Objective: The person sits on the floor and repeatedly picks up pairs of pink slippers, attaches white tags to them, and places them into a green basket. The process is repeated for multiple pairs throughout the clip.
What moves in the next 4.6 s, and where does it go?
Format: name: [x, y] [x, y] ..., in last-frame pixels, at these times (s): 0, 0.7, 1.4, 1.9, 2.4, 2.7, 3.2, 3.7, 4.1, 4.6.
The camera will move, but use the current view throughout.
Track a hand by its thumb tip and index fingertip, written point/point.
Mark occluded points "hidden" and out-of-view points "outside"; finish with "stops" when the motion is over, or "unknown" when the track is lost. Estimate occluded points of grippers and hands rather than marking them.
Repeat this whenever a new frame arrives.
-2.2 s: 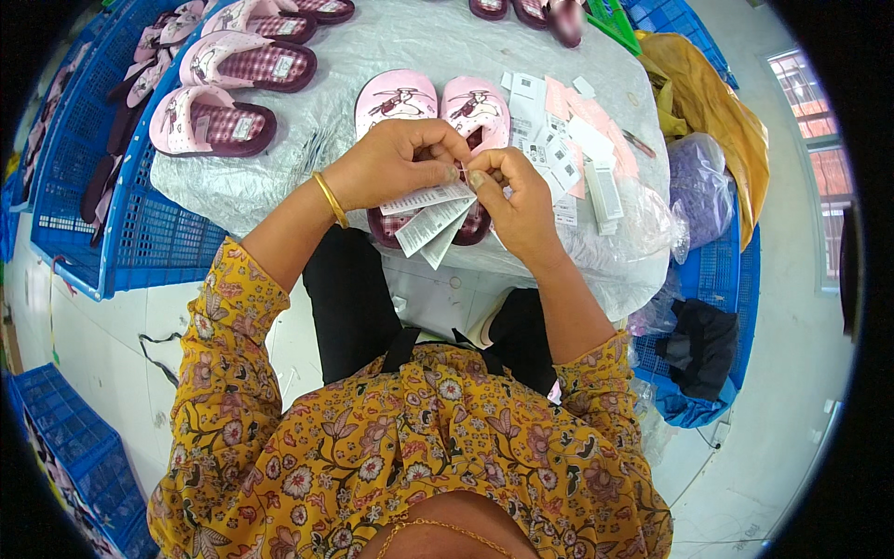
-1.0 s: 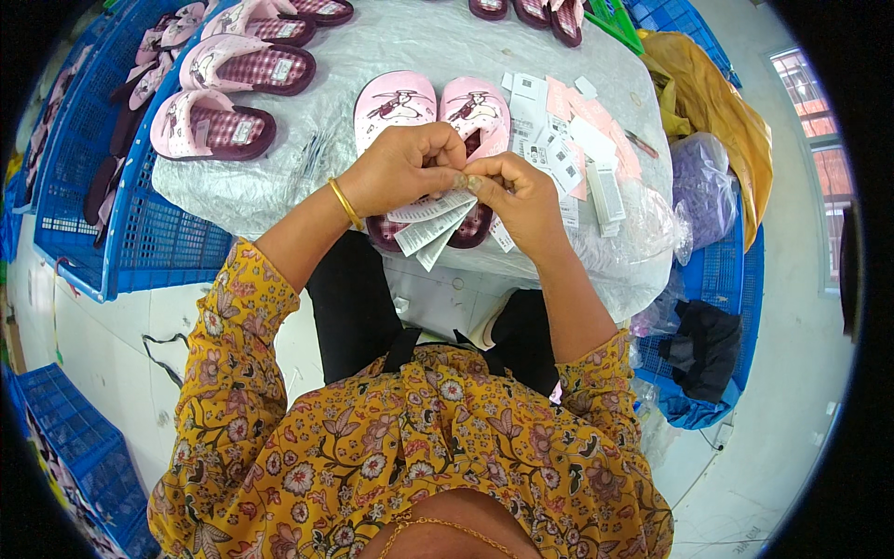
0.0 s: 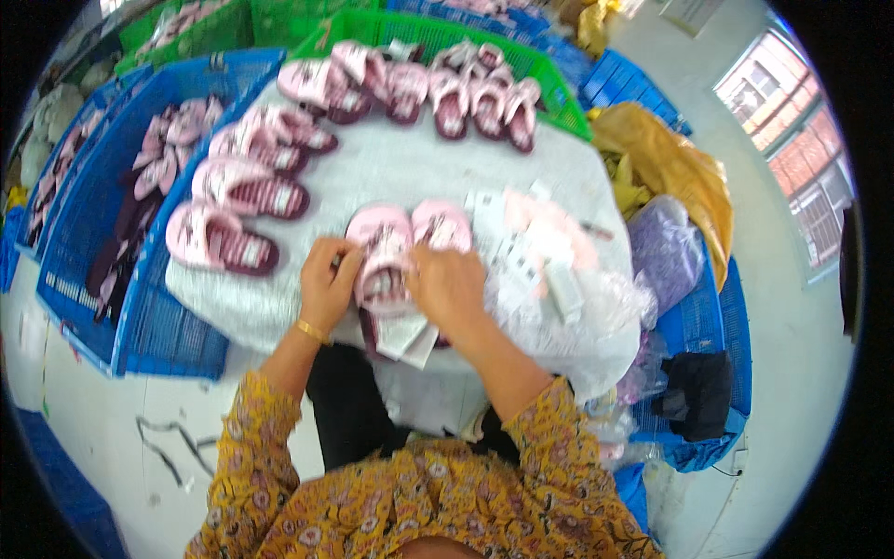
pink slipper with plaid insole: [383, 273] [421, 6] hidden hidden hidden hidden hidden hidden hidden hidden
pink slipper with plaid insole: [441, 259] [454, 13] hidden hidden hidden hidden hidden hidden hidden hidden
pink slipper with plaid insole: [489, 105] [489, 105] [487, 114] [479, 122] [375, 281] stops
pink slipper with plaid insole: [521, 115] [521, 115] [521, 102] [522, 110] [432, 260] [432, 274] stops
pink paper tag: hidden hidden hidden hidden hidden hidden [523, 197] [533, 219] [532, 344] [603, 290]
left hand: [357, 253]/[352, 252] [342, 261]/[341, 263] [338, 281]/[335, 281] [336, 270]/[334, 265] [308, 240]/[313, 229] [310, 237]/[313, 230] [309, 242]/[310, 234] [398, 253]/[396, 221] [521, 334]/[533, 307] [598, 289]/[592, 285]
right hand: [411, 272]/[421, 263] [489, 30]/[509, 22] [497, 113]/[514, 96] [502, 129]/[511, 108] [404, 269]/[416, 232] [510, 219]/[519, 204] [523, 202]/[531, 188] [534, 207]/[531, 195] [535, 328]/[541, 312] [560, 357]/[566, 343]

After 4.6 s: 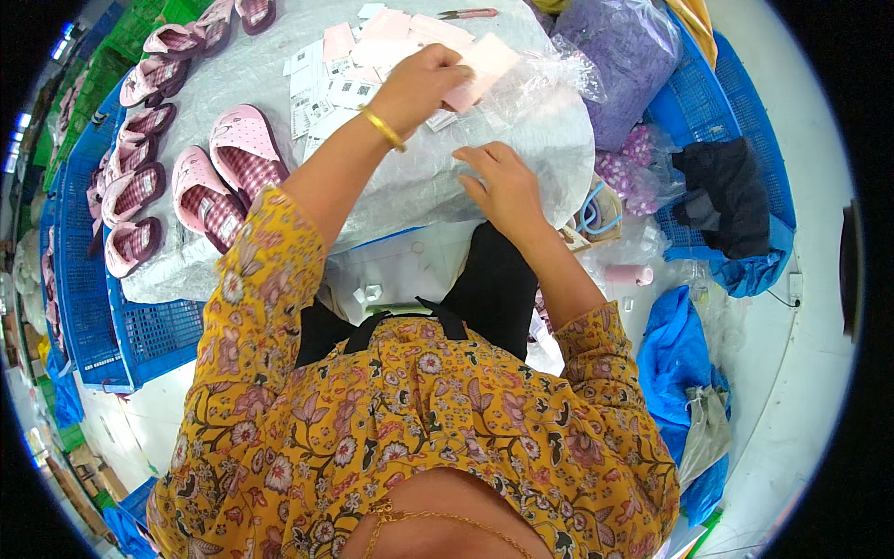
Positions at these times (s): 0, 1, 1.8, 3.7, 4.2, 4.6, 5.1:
pink paper tag: [481, 71] [499, 96] [503, 105] [487, 141] [476, 143] [467, 167] [409, 265]
thin white tag string: hidden hidden hidden [490, 270] [485, 277] [470, 275] [427, 236]
left hand: [466, 72]/[465, 72] [490, 96]/[482, 92] [495, 97]/[485, 94] [467, 151]/[466, 147] [456, 154]/[459, 149] [428, 168]/[456, 173] [415, 239]/[420, 236]
right hand: [468, 177]/[461, 156] [461, 152]/[462, 145] [451, 205]/[452, 194] [477, 191]/[479, 178] [479, 189]/[478, 181] [469, 188]/[473, 179] [440, 239]/[438, 229]

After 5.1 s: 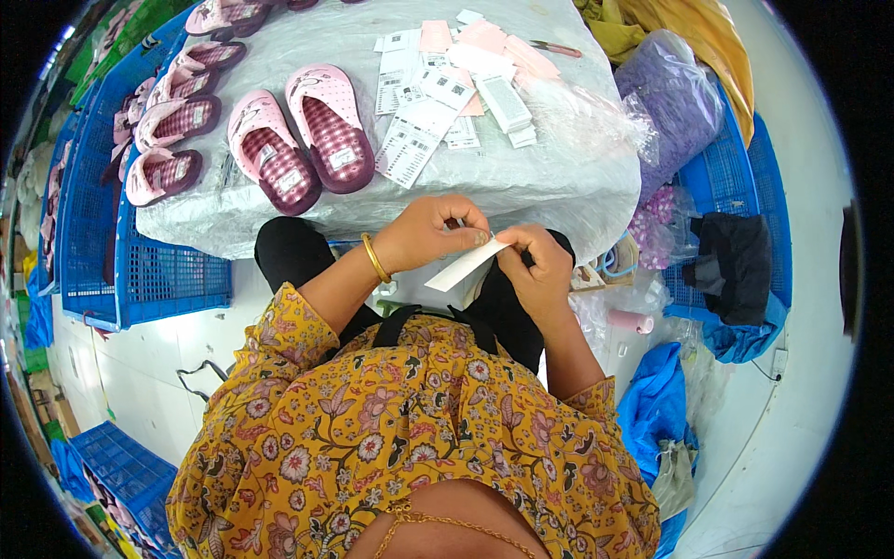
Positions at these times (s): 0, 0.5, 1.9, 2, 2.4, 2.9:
thin white tag string: [492, 240] [470, 228] hidden hidden hidden hidden
long white barcode label: [425, 127] [425, 127] [439, 195] [439, 194] [438, 211] [435, 229]
left hand: [481, 241]/[484, 239] [452, 231]/[457, 225] [425, 221]/[426, 210] [425, 217]/[430, 209] [433, 222]/[440, 206] [436, 211]/[436, 196]
right hand: [501, 247]/[504, 236] [484, 242]/[487, 220] [450, 205]/[452, 201] [458, 207]/[462, 199] [456, 213]/[459, 203] [466, 211]/[469, 203]

